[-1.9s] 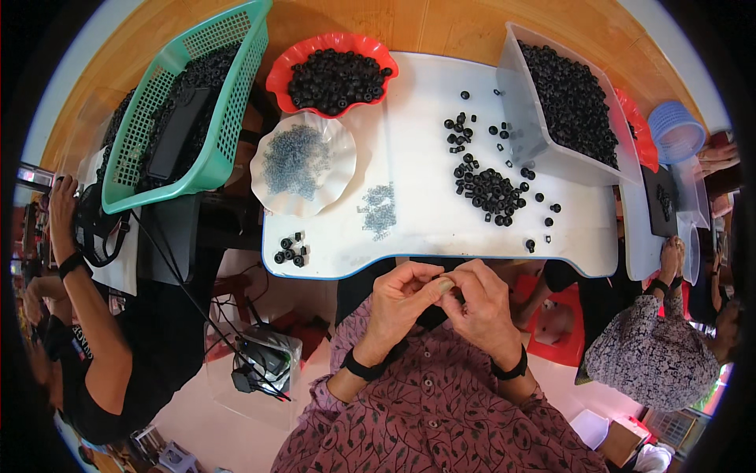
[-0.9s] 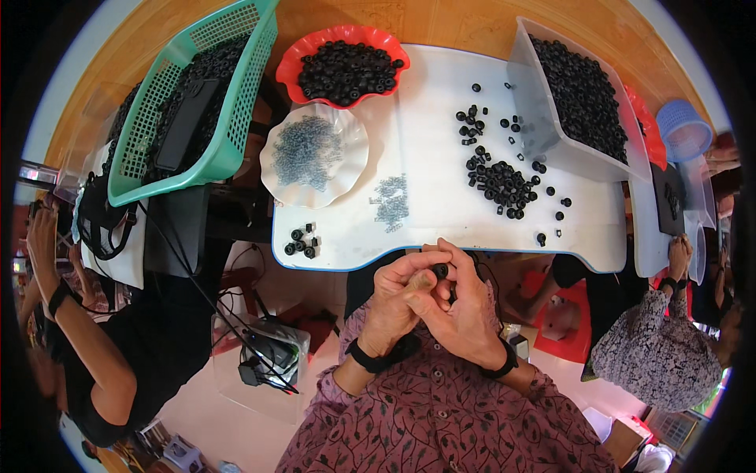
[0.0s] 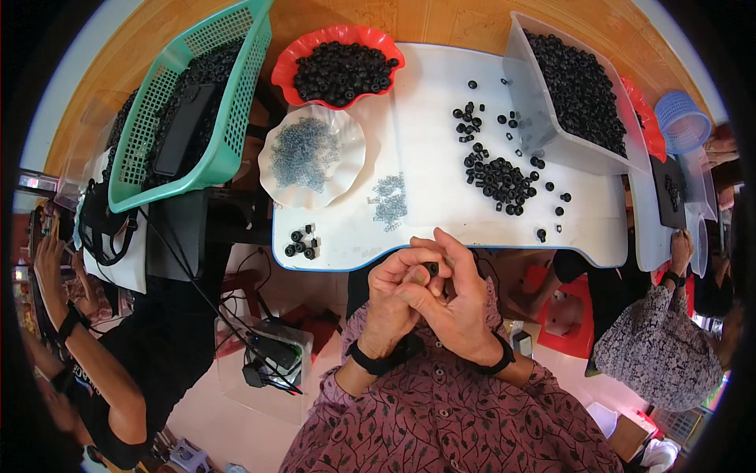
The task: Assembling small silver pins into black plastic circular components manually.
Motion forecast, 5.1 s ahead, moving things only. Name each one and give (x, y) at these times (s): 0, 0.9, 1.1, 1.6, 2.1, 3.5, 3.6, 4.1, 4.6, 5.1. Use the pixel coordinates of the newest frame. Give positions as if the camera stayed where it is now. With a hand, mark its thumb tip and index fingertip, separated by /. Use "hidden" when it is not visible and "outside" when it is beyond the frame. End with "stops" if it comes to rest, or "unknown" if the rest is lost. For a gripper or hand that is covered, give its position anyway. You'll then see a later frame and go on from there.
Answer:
black plastic round component: (430, 270) (362, 130) hidden hidden hidden hidden hidden hidden hidden hidden
left hand: (421, 272)/(434, 257) (346, 117)/(363, 122) (324, 72)/(343, 78) (485, 229)/(492, 225) (513, 264)/(514, 259) (499, 271)/(501, 269) (501, 273)/(503, 271) (489, 265)/(491, 264) (478, 262)/(482, 262) (414, 257)/(421, 257)
right hand: (407, 288)/(439, 234) (375, 351)/(372, 343) (366, 376)/(360, 369) outside/(324, 469) outside outside outside outside outside (406, 287)/(402, 281)

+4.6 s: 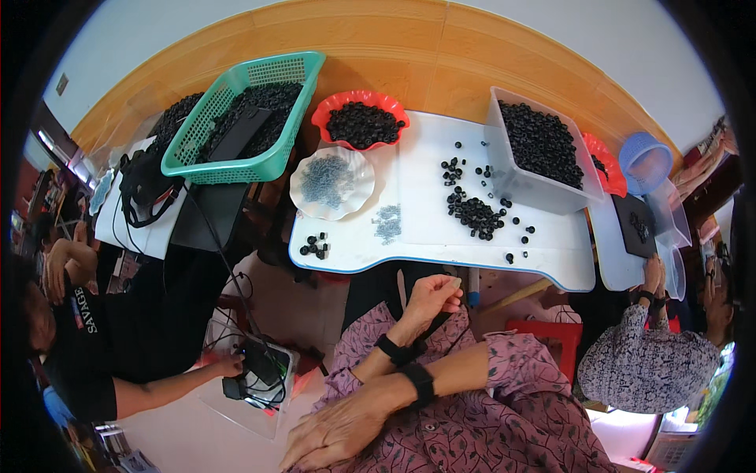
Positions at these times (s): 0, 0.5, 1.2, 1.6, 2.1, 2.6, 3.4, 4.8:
small silver spring pin: hidden hidden hidden hidden hidden (393, 252) (424, 250) (447, 247)
left hand: (457, 281)/(460, 283) (404, 274)/(409, 276) (401, 276)/(408, 280) (387, 268)/(394, 271) (376, 263)/(381, 262) (385, 255)/(392, 250) (420, 245)/(426, 252) (437, 222)/(438, 212)
right hand: (316, 469)/(301, 472) (397, 285)/(394, 281) (397, 251)/(398, 245) (396, 249)/(398, 244) (391, 246)/(387, 241) (401, 254)/(402, 230) (429, 254)/(429, 248) (454, 251)/(456, 247)

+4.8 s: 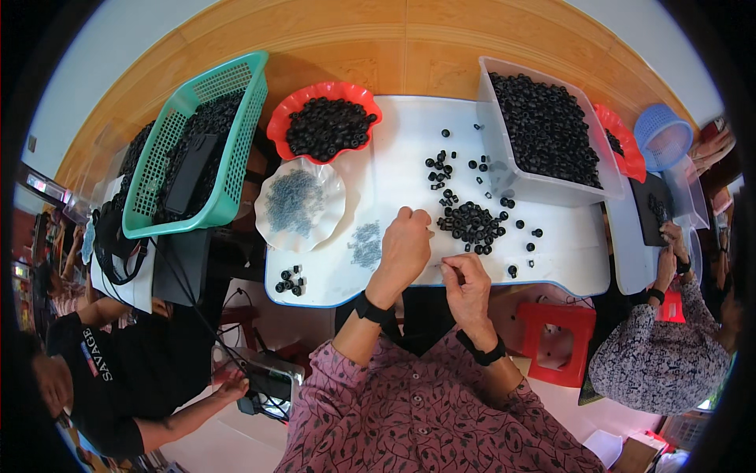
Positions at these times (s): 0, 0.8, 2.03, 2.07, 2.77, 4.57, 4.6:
black plastic round component: hidden (405, 273) (396, 294) (396, 293) (401, 299) hidden hidden
left hand: (426, 233)/(426, 221) (396, 276)/(405, 260) (390, 295)/(398, 283) (389, 294)/(397, 283) (392, 300)/(401, 290) unknown
right hand: (447, 267)/(449, 263) (437, 281)/(438, 273) (405, 295)/(407, 290) (406, 293)/(407, 289) (409, 299)/(411, 296) (455, 224)/(452, 201) (454, 223)/(451, 199)

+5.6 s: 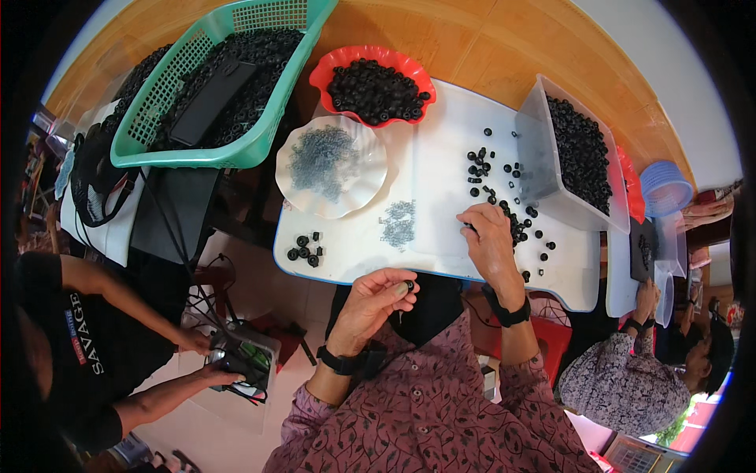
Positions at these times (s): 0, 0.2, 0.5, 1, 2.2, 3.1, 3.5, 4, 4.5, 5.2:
left hand: (403, 287)/(412, 275) (403, 286)/(412, 275) (394, 286)/(405, 275) (388, 287)/(399, 275) (388, 281)/(398, 271) (392, 280)/(403, 271) (396, 281)/(407, 270) (393, 285)/(404, 273) stops
right hand: (469, 232)/(464, 221) (467, 239)/(461, 229) (423, 257)/(425, 250) (407, 257)/(411, 252) (430, 252)/(434, 251) (482, 254)/(484, 251) (475, 237)/(476, 229) (449, 240)/(449, 232) (484, 241)/(484, 234) (466, 235)/(468, 228)

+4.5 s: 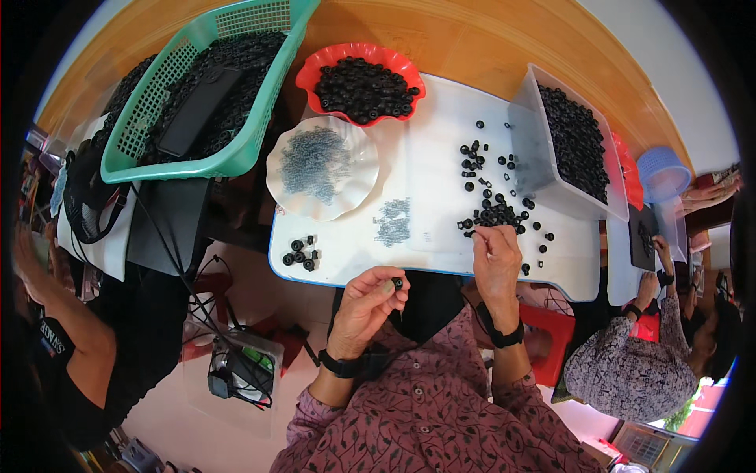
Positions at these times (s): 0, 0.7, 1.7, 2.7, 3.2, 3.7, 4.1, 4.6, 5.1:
black plastic round component: (397, 283) (396, 279) (435, 273) (442, 277) stops
left hand: (389, 283)/(400, 272) (388, 281)/(399, 268) (423, 276)/(436, 262) (433, 282)/(441, 263) (435, 285)/(440, 268) (433, 284)/(437, 271) (430, 286)/(435, 272) (438, 284)/(443, 266) (438, 285)/(442, 270)
right hand: (481, 236)/(481, 229) (463, 231)/(464, 223) (454, 275)/(456, 264) (452, 280)/(452, 268) (454, 283)/(454, 273) stops

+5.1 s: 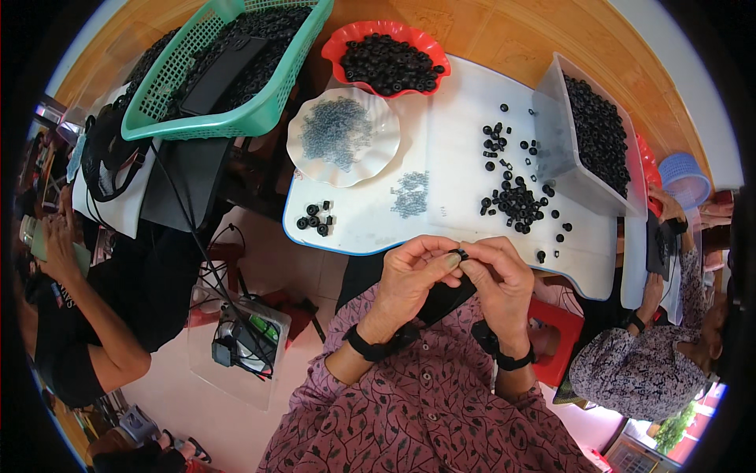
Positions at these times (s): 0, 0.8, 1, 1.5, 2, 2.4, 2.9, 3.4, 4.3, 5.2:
black plastic round component: (457, 255) (452, 252) (454, 253) (454, 251) (452, 250) (452, 250) (453, 253) (451, 256) hidden (440, 260)
left hand: (450, 258)/(456, 244) (439, 252)/(453, 239) (441, 253)/(456, 239) (442, 252)/(457, 238) (437, 249)/(454, 237) (439, 249)/(453, 236) (439, 254)/(452, 237) (440, 256)/(448, 243) (446, 264)/(451, 249) (438, 264)/(444, 250)
right hand: (467, 262)/(468, 248) (470, 257)/(472, 246) (470, 255)/(469, 245) (468, 253)/(470, 234) (464, 256)/(467, 245) (464, 256)/(467, 245) (463, 258)/(467, 247) (461, 260)/(465, 250) (455, 269)/(455, 259) (417, 263)/(432, 243)

